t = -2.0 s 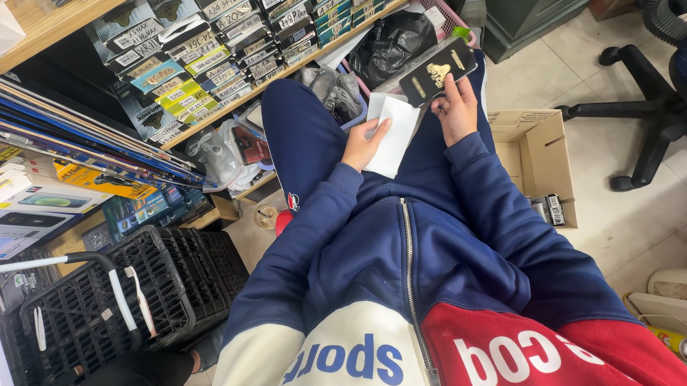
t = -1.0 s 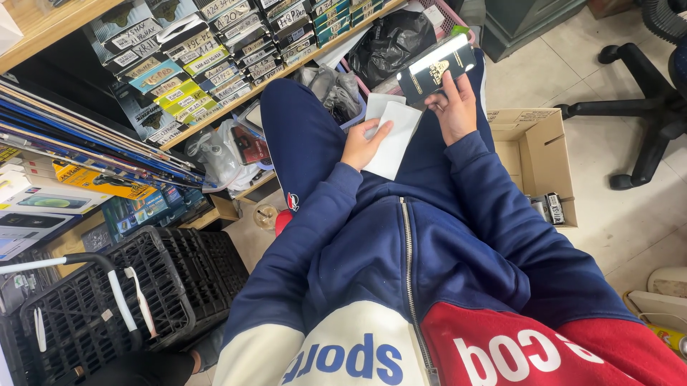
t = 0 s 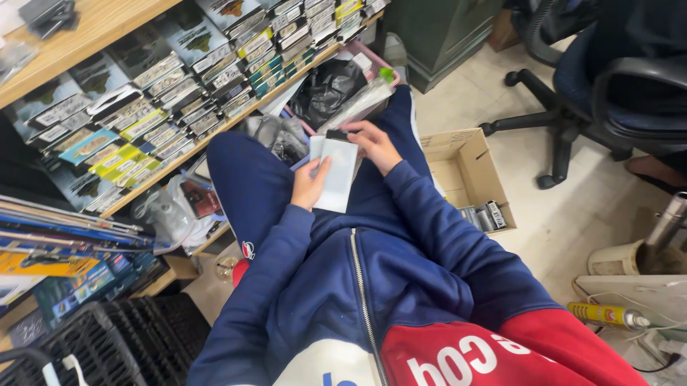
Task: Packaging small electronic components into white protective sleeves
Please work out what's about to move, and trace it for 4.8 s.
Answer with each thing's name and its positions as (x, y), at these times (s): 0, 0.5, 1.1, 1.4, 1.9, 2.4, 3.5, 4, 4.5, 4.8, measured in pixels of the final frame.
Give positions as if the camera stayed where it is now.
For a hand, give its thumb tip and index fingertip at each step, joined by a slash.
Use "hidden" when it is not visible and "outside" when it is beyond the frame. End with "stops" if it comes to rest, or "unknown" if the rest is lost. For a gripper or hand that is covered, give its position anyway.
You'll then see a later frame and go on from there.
white protective sleeve: (336, 175) (362, 141) (482, 205) (497, 207) (494, 215) (493, 214) (486, 213) hidden hidden hidden
white protective sleeve: (317, 150) (327, 174) (338, 178) (338, 178) (337, 178) (337, 179) (333, 179) (324, 167) stops
left hand: (332, 157)/(332, 160) (325, 157)/(332, 156) (339, 170)/(346, 164) (340, 171)/(348, 164) (338, 170)/(347, 165) (337, 171)/(346, 164) (332, 172)/(341, 164) (317, 161)/(297, 138) (325, 159)/(322, 156) (324, 158)/(322, 157)
right hand: (347, 136)/(346, 126) (380, 123)/(382, 111) (502, 203)/(503, 201) (517, 206)/(518, 203) (506, 216)/(509, 213) (505, 216)/(509, 212) (493, 219)/(498, 216) (418, 115)/(415, 113) (347, 128)/(340, 132) (345, 126)/(336, 135)

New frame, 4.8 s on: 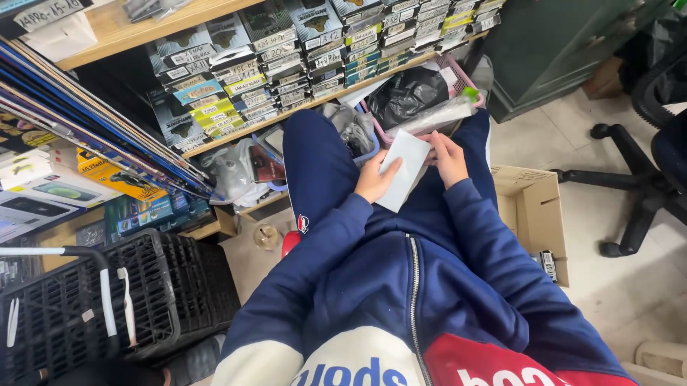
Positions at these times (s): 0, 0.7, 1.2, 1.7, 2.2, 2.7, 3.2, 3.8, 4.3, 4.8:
white protective sleeve: (401, 170) (407, 173) (410, 173) (400, 183) (391, 180) (391, 183) (394, 179) (393, 179) (386, 175) (395, 182)
black screen protector with gold logo: hidden (429, 137) (442, 133) (423, 142) (421, 136) (419, 136) (419, 137) (414, 138) (405, 131) (422, 143)
left hand: (402, 158)/(398, 157) (410, 163)/(406, 166) (408, 160)/(402, 167) (400, 157)/(397, 167) (391, 156)/(388, 165) (395, 154)/(395, 156) (395, 154)/(394, 157) (392, 153)/(389, 164) (384, 150)/(385, 159) (399, 155)/(397, 165)
right hand: (433, 132)/(419, 138) (436, 134)/(434, 137) (452, 128)/(451, 129) (438, 129)/(438, 137) (399, 154)/(390, 143) (400, 163)/(396, 146) (412, 147)/(409, 130) (429, 136)/(432, 117) (417, 146)/(410, 138) (405, 153)/(399, 143)

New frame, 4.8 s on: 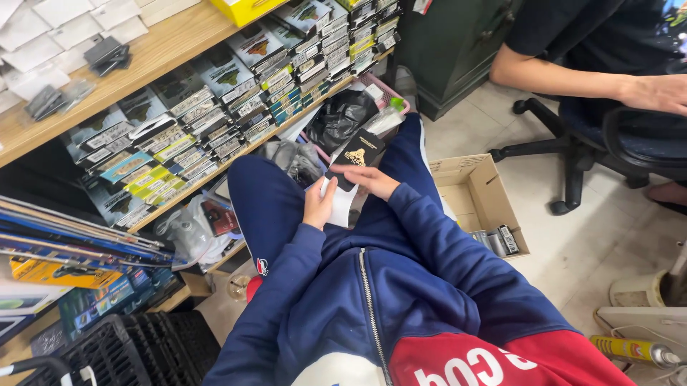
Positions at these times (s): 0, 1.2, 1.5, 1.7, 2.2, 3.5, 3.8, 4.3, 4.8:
black screen protector with gold logo: (355, 159) (355, 162) (347, 155) (352, 159) (335, 156) (353, 158) (357, 163) (354, 169) (379, 133)
left hand: (338, 175)/(340, 184) (341, 176)/(343, 183) (330, 179)/(332, 186) (335, 177)/(335, 188) (325, 178)/(325, 179) (333, 181)/(336, 184) (337, 180)/(338, 186) (352, 183)/(351, 182) (340, 179)/(340, 180)
right hand: (342, 172)/(335, 164) (358, 153)/(362, 133) (338, 181)/(330, 170) (359, 153)/(360, 135) (341, 184)/(332, 185) (340, 185)/(329, 172) (369, 143)/(377, 130) (354, 158)/(353, 156) (386, 135)/(386, 134)

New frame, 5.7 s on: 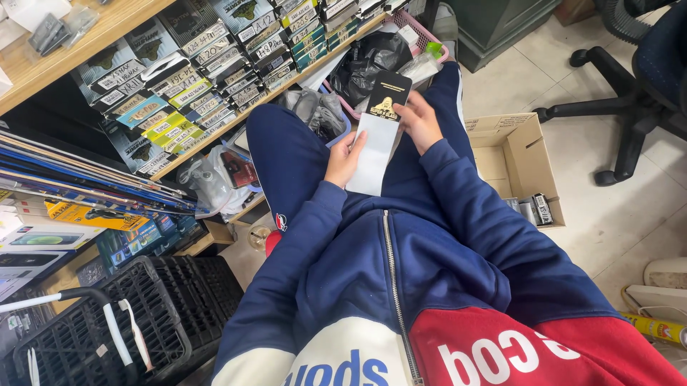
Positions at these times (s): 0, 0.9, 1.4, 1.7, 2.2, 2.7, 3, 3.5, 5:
white protective sleeve: hidden hidden hidden hidden hidden hidden (526, 202) (561, 168) hidden
white protective sleeve: (371, 154) (358, 151) (360, 155) (359, 157) (361, 158) (361, 158) (367, 157) (381, 156) (381, 144)
printed screen protector box: (542, 209) (542, 209) (542, 209) (542, 209) (540, 204) (539, 205) (547, 202) (533, 178) (500, 172)
left hand: (367, 134)/(372, 137) (350, 131)/(347, 123) (352, 134)/(348, 118) (352, 134)/(348, 123) (353, 135)/(349, 124) (354, 136)/(350, 124) (370, 143)/(368, 134) (380, 140)/(396, 144) (382, 131)/(395, 146)
right hand: (391, 106)/(391, 95) (461, 102)/(452, 102) (532, 215)/(536, 211) (532, 215)/(536, 211) (529, 214)/(527, 216) (527, 214)/(528, 216) (532, 211)/(535, 212) (583, 178)/(585, 172) (503, 182)/(504, 193)

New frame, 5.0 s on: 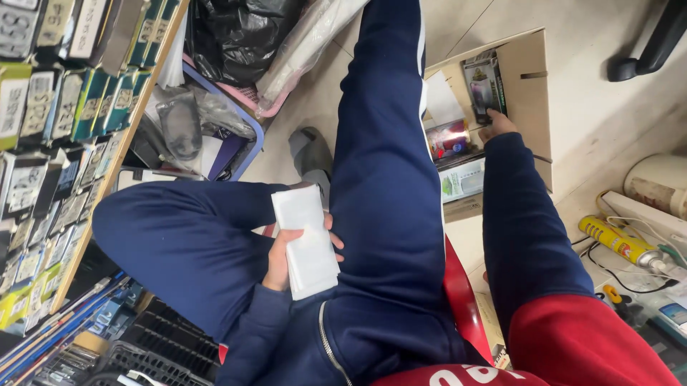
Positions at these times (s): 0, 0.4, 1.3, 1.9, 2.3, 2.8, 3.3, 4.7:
white protective sleeve: (306, 240) (311, 235) (272, 288) (270, 267) (212, 333) (190, 317) (191, 328) hidden
printed screen protector box: (484, 87) (476, 93) (489, 162) (347, 239) (315, 271) (307, 300) (304, 304) (294, 300)
left hand: (301, 225)/(327, 219) (306, 220)/(336, 217) (256, 283)/(256, 228) (250, 271)/(255, 235) (189, 349)/(164, 310) (167, 325)/(130, 313) (176, 336)/(139, 318) (224, 333)/(213, 297)
right hand: (487, 108)/(487, 116) (471, 112)/(488, 113) (490, 174)/(535, 179) (367, 278)/(368, 241) (329, 308)/(310, 273) (330, 342)/(302, 305) (323, 349)/(299, 310) (312, 355)/(294, 336)

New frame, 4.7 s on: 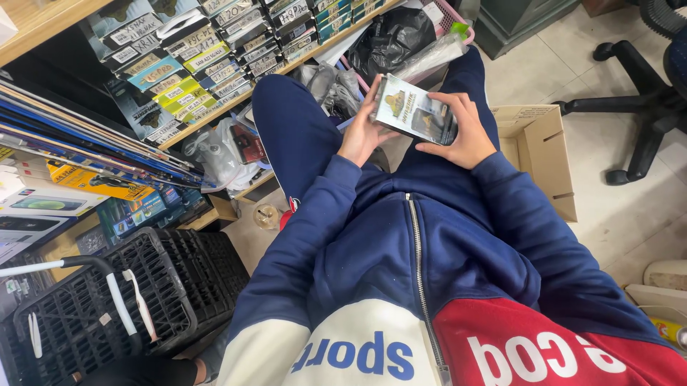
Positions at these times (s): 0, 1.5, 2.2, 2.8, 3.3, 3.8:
printed screen protector box: (414, 110) (415, 105) (411, 99) (435, 87) (486, 149) (516, 186)
left hand: (374, 98)/(380, 74) (371, 101)/(376, 92) (367, 101)/(370, 93) (384, 105)/(395, 95) (385, 119)/(392, 118) (378, 131)/(382, 126)
right hand: (415, 149)/(429, 93) (419, 123)/(467, 62) (440, 114)/(451, 80) (469, 97)/(476, 73) unknown

